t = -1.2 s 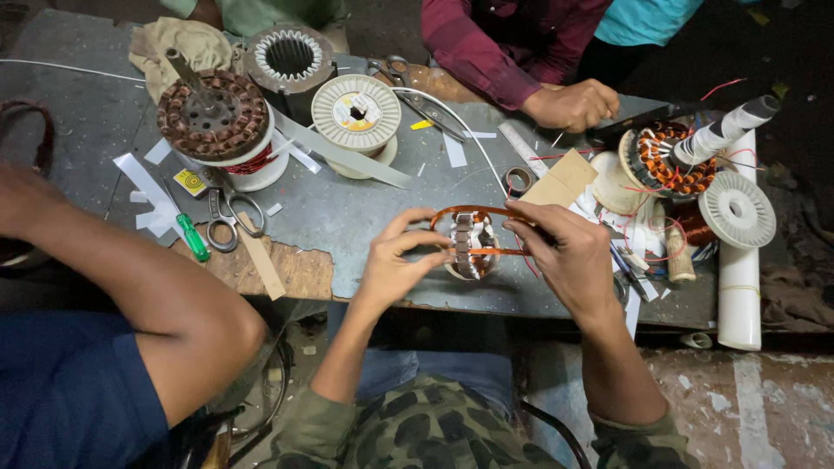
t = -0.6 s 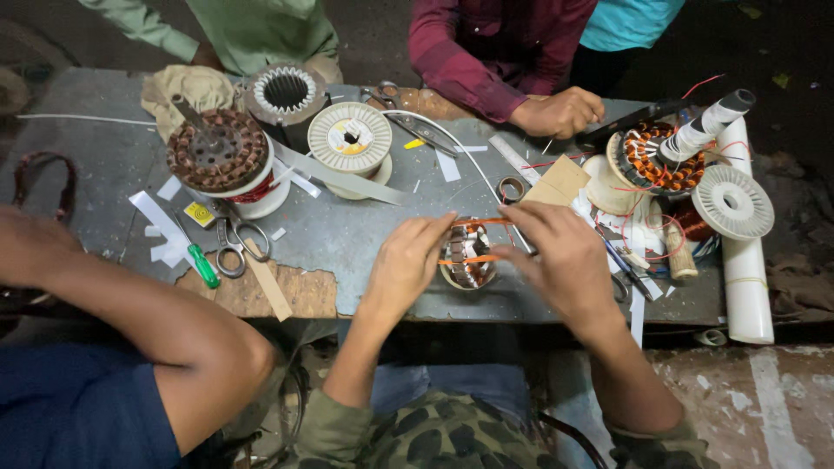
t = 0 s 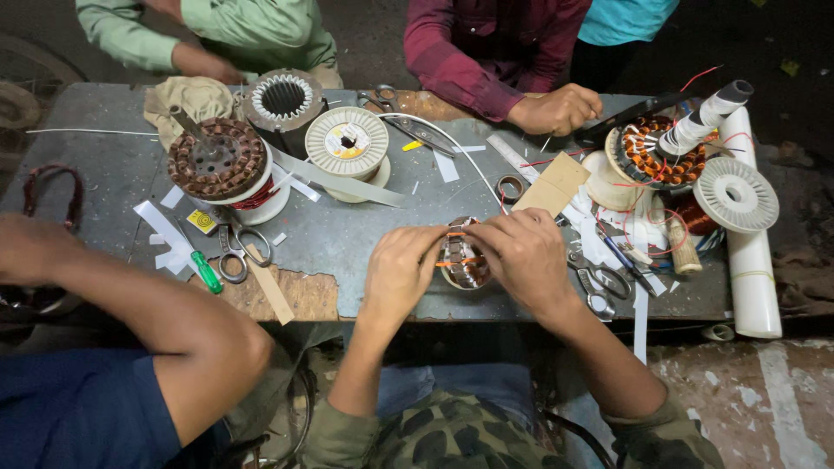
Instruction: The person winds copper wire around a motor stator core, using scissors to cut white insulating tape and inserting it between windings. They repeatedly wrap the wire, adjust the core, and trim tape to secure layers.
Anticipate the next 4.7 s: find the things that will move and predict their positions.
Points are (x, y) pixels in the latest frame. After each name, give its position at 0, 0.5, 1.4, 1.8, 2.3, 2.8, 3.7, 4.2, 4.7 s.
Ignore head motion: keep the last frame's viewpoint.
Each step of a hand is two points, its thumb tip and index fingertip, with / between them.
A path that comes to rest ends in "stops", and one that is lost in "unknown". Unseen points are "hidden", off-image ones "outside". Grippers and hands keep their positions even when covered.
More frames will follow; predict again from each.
small stator core with copper windings: (464, 254) (461, 255) (461, 255) (468, 254) (478, 257) (476, 242) (452, 251) (478, 263) (471, 253)
copper wire coil loop: (461, 237) (457, 244) (451, 246) (468, 250) (499, 246) (500, 249) (497, 247) (508, 249) (508, 243)
left hand: (441, 242)/(442, 227) (440, 243)/(442, 230) (439, 241)/(440, 229) (453, 246)/(441, 207) (464, 243)/(458, 211) (460, 234)/(421, 202) (449, 239)/(400, 215) (468, 245)/(476, 216) (475, 255)/(465, 202)
right hand: (472, 242)/(470, 227) (467, 241)/(471, 227) (471, 241)/(474, 232) (473, 241)/(477, 230) (537, 234)/(525, 213) (578, 230)/(567, 225) (563, 232)/(554, 229) (576, 228)/(561, 226) (578, 222)/(563, 220)

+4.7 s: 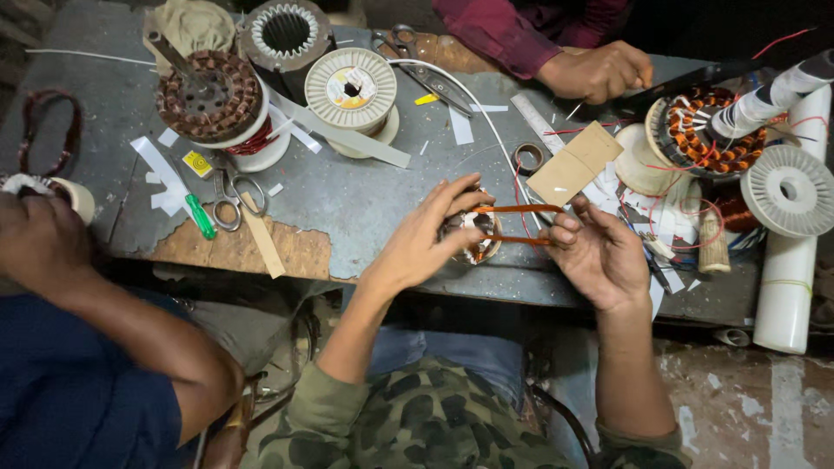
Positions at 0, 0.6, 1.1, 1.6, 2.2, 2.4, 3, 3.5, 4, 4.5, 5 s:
small stator core with copper windings: (473, 232) (475, 227) (477, 222) (473, 224) (454, 211) (440, 221) (440, 221) (440, 221) (438, 227) stops
copper wire coil loop: (516, 223) (516, 228) (527, 222) (520, 215) (471, 230) (448, 224) (434, 236) (426, 229) (416, 217) (412, 208) (414, 210)
left hand: (478, 234)/(474, 175) (474, 243)/(480, 177) (473, 234)/(475, 176) (471, 235)/(470, 189) (452, 243)/(442, 206) (436, 234)/(425, 211) (416, 252)/(419, 242) (421, 250)/(418, 237) (420, 245)/(415, 232) (415, 237)/(409, 224) (417, 221)/(398, 214)
right hand: (596, 208)/(580, 204) (598, 210)/(579, 206) (615, 251)/(592, 229) (533, 231)/(530, 198) (467, 243)/(469, 229) (454, 239)/(458, 228) (448, 241)/(447, 232) stops

